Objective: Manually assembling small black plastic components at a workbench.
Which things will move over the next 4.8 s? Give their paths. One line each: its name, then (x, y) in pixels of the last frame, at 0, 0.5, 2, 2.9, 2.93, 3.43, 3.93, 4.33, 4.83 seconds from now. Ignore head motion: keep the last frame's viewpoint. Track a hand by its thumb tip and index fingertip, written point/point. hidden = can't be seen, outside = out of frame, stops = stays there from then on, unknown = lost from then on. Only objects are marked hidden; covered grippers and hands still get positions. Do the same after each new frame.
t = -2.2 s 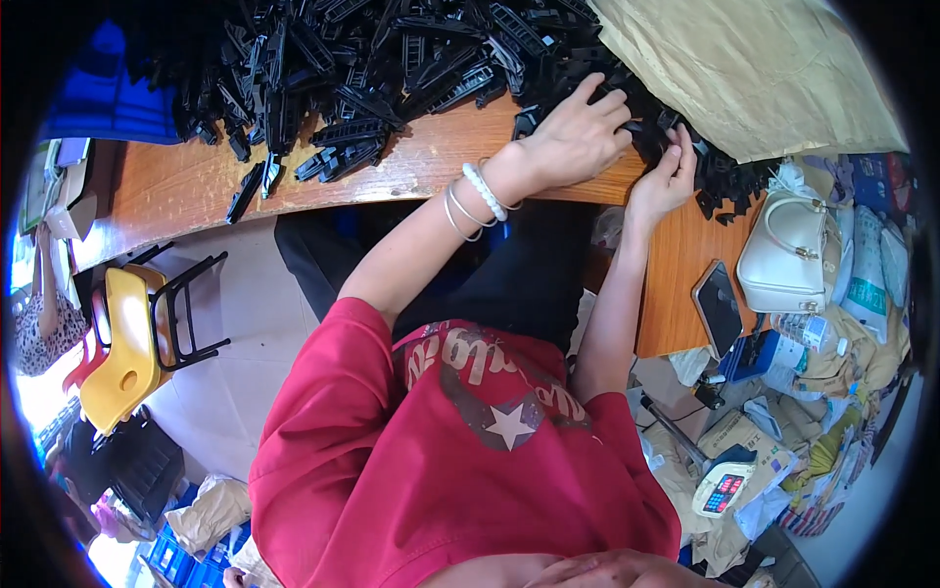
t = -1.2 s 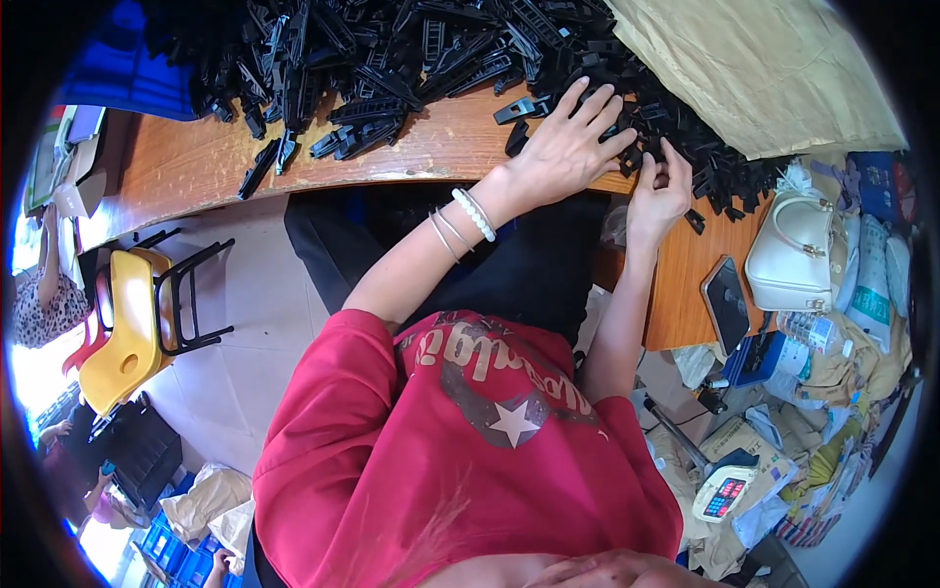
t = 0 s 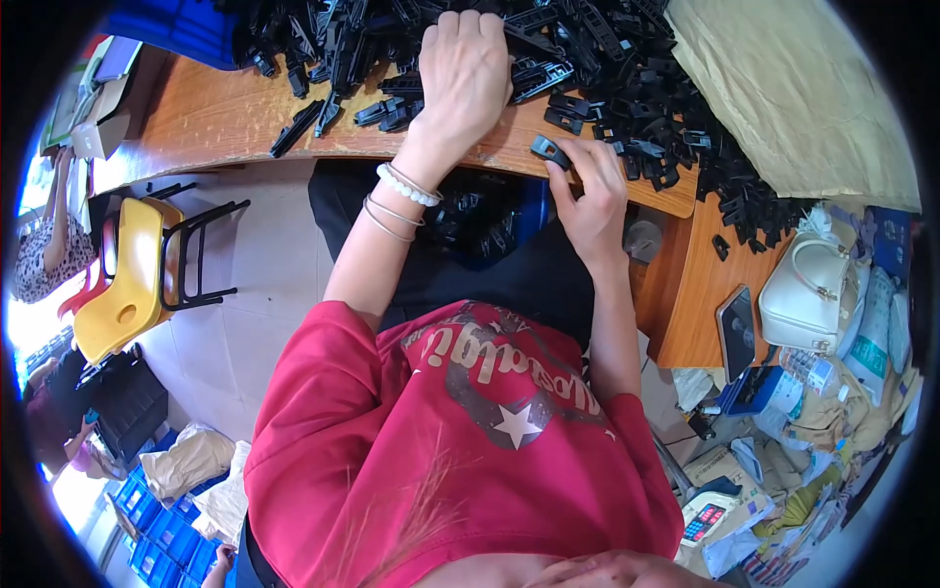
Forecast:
small black plastic clip: (562, 121) (562, 121) (502, 156) hidden hidden hidden hidden hidden hidden
small black plastic clip: hidden hidden hidden (565, 143) (565, 144) (543, 155) hidden hidden hidden
long black plastic part: hidden hidden (533, 87) (533, 87) (533, 87) (533, 87) (533, 84) (534, 110) (524, 127)
small black plastic clip: hidden hidden hidden hidden hidden hidden (612, 159) (610, 162) (597, 146)
left hand: (504, 58)/(493, 40) (493, 134)/(519, 111) (481, 170)/(486, 153) (495, 153)/(498, 128) (493, 152)/(496, 128) (489, 155)/(496, 135) (528, 130)/(526, 110) (524, 134)/(519, 124) (514, 146)/(518, 128)
right hand: (555, 163)/(561, 142) (555, 154)/(563, 132) (518, 176)/(519, 150) (563, 154)/(571, 133) (565, 154)/(573, 133) (544, 172)/(551, 149) (564, 194)/(569, 182) (596, 158)/(609, 146) (589, 163)/(602, 141)

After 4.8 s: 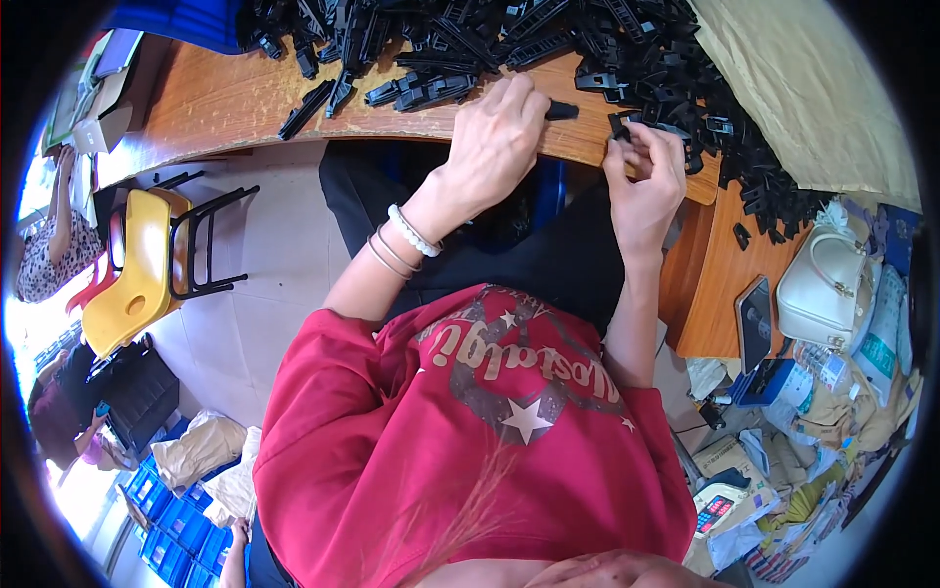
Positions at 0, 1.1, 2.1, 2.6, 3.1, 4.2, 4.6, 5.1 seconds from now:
long black plastic part: (546, 109) (538, 133) hidden hidden hidden hidden hidden hidden
small black plastic clip: (620, 129) (576, 142) hidden hidden hidden hidden hidden hidden
long black plastic part: hidden hidden hidden (563, 71) (556, 125) hidden hidden hidden
small black plastic clip: hidden hidden (645, 145) (649, 138) (612, 114) hidden hidden hidden
long black plastic part: hidden hidden hidden hidden (563, 65) (563, 65) (537, 93) (554, 136)
small black plastic clip: hidden hidden (613, 120) (613, 120) (613, 120) (581, 102) (596, 111) (611, 128)
left hand: (535, 128)/(540, 110) (523, 135)/(531, 117) (544, 66)/(546, 59) (551, 85)/(550, 75) (539, 122)/(542, 106) (566, 125)/(564, 103) (537, 129)/(547, 107) (546, 146)/(545, 125)
right hand: (611, 147)/(624, 125) (585, 157)/(590, 134) (634, 139)/(647, 134) (660, 150)/(656, 124) (614, 128)/(615, 103) (598, 143)/(603, 129) (593, 132)/(606, 112) (605, 145)/(618, 129)

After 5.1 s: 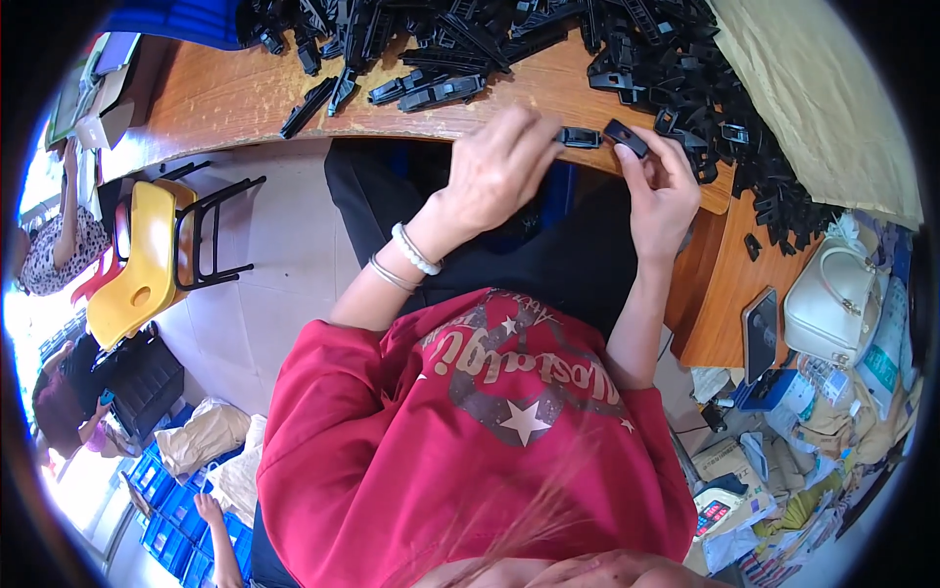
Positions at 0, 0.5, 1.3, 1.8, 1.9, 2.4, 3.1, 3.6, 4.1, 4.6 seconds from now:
small black plastic clip: (626, 138) (595, 129) hidden hidden hidden hidden hidden hidden hidden hidden
long black plastic part: (442, 93) (442, 93) (471, 97) (499, 94) (498, 95) (516, 125) (513, 131) hidden hidden hidden
small black plastic clip: hidden hidden (678, 145) (653, 144) (657, 144) (599, 167) (557, 140) hidden hidden hidden
long black plastic part: (445, 62) (445, 62) (445, 62) (445, 62) (445, 62) (445, 62) (445, 62) (461, 60) (493, 105) (479, 122)
small black plastic clip: hidden hidden hidden (599, 127) (599, 127) (599, 127) (599, 127) (599, 114) (571, 112) (538, 134)
left hand: (556, 147)/(556, 126) (542, 138)/(546, 121) (458, 117)/(443, 92) (484, 109)/(470, 93) (483, 108)/(467, 91) (497, 130)/(496, 110) (494, 137)/(499, 117) (481, 96)/(479, 74) (513, 131)/(503, 102) (487, 140)/(480, 113)
right hand: (618, 148)/(631, 131) (602, 155)/(607, 126) (673, 153)/(692, 146) (663, 155)/(668, 143) (666, 152)/(673, 145) (637, 163)/(597, 135) (551, 156)/(562, 127) (598, 131)/(610, 116) (563, 126)/(579, 96) (547, 154)/(554, 128)

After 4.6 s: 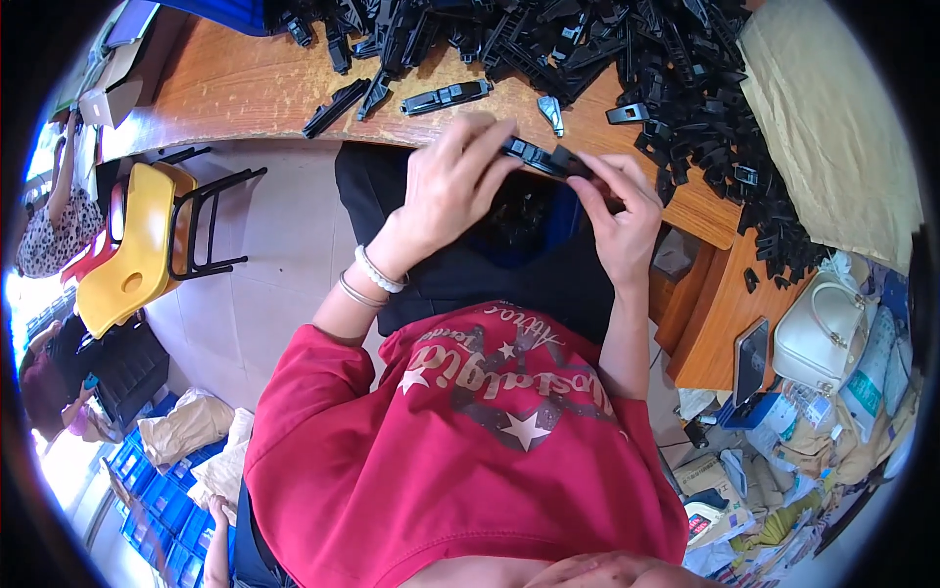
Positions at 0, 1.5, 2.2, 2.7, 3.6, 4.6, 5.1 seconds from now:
small black plastic clip: hidden (638, 162) (572, 163) hidden hidden hidden hidden
long black plastic part: (549, 112) (549, 112) (549, 112) (542, 77) (526, 145) hidden hidden
small black plastic clip: hidden hidden hidden (632, 140) (564, 148) hidden hidden
long black plastic part: hidden hidden hidden hidden (591, 97) (591, 97) (567, 129)
left hand: (515, 161)/(512, 133) (531, 159)/(538, 133) (531, 163)/(544, 140) (576, 126)/(555, 82) (510, 153)/(515, 129) (575, 101)/(568, 87) (544, 155)/(547, 139)
right hand: (571, 180)/(581, 156) (640, 171)/(639, 151) (580, 175)/(583, 152) (635, 151)/(642, 147) (569, 165)/(572, 140) (617, 113)/(632, 98) (618, 109)/(641, 114)

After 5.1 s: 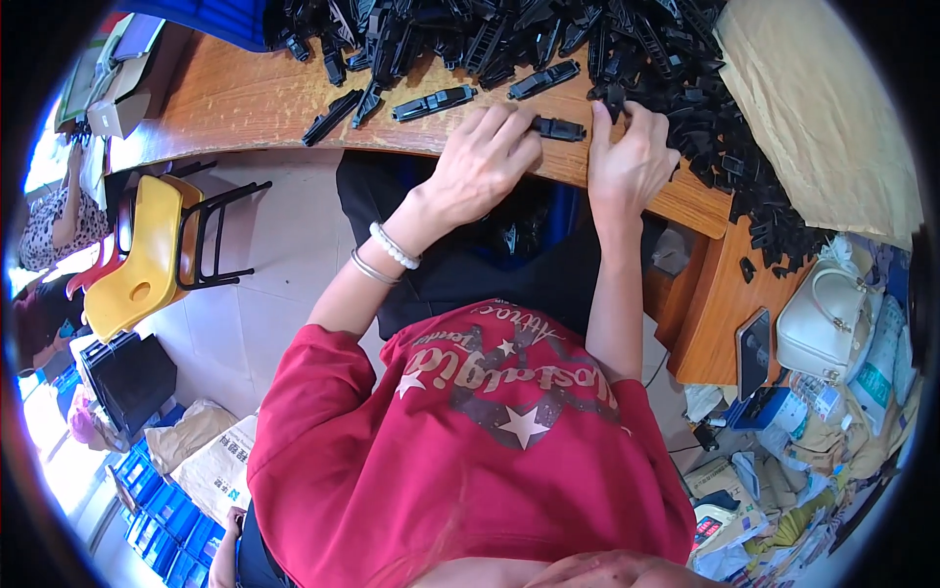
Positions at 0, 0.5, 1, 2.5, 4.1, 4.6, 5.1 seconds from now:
small black plastic clip: (614, 100) (578, 136) hidden hidden hidden hidden hidden
small black plastic clip: hidden (596, 89) (596, 89) (569, 114) hidden hidden hidden
long black plastic part: hidden hidden hidden (514, 68) (525, 53) (526, 114) (568, 132)
small black plastic clip: hidden hidden hidden hidden (579, 112) (601, 136) (598, 152)
left hand: (530, 155)/(531, 139) (523, 140)/(527, 118) (543, 132)/(533, 98) (435, 112)/(421, 101) (516, 89)/(520, 60) (509, 124)/(511, 106) (551, 136)/(560, 113)
right hand: (601, 107)/(624, 110) (585, 151)/(586, 131) (638, 156)/(639, 154) (564, 127)/(575, 115) (577, 125)/(584, 111) (604, 146)/(614, 130) (597, 169)/(608, 151)

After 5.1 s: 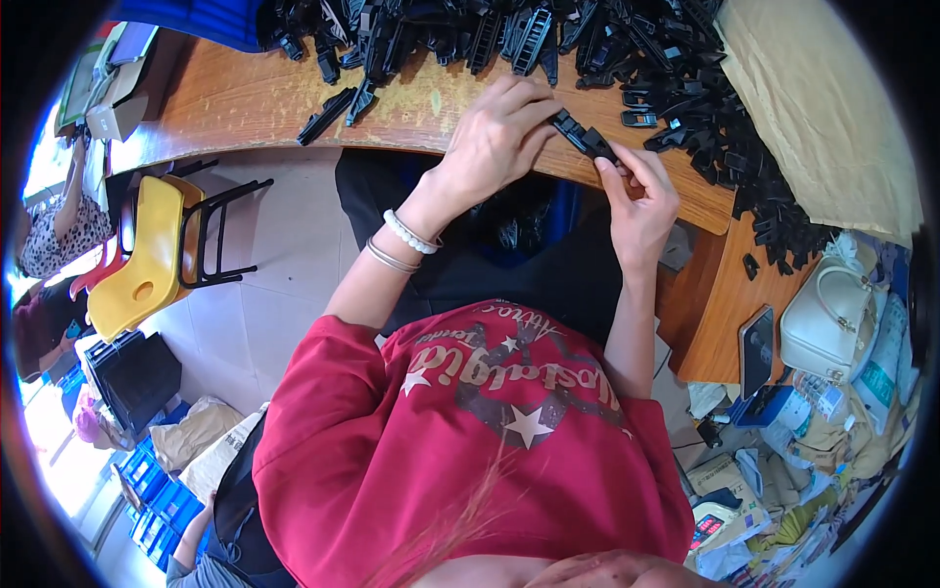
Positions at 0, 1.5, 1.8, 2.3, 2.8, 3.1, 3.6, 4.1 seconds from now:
long black plastic part: hidden (525, 87) (544, 142) hidden hidden hidden hidden hidden
small black plastic clip: (639, 119) (606, 136) (583, 151) hidden hidden hidden hidden hidden
long black plastic part: hidden (574, 79) (574, 79) (574, 79) (572, 118) (557, 134) (558, 142) hidden
small black plastic clip: hidden hidden hidden (668, 147) (659, 142) (658, 146) (589, 156) hidden
left hand: (551, 131)/(560, 108) (523, 99)/(504, 89) (527, 149)/(531, 129) (550, 166)/(550, 128) (557, 149)/(574, 130) (545, 153)/(553, 127) (536, 149)/(548, 125) (528, 77)/(551, 59)
right hand: (598, 165)/(609, 146) (607, 151)/(617, 134) (591, 166)/(596, 142) (593, 172)/(597, 156) (657, 146)/(670, 125) (662, 153)/(652, 126) (591, 172)/(594, 146) (628, 146)/(635, 137)

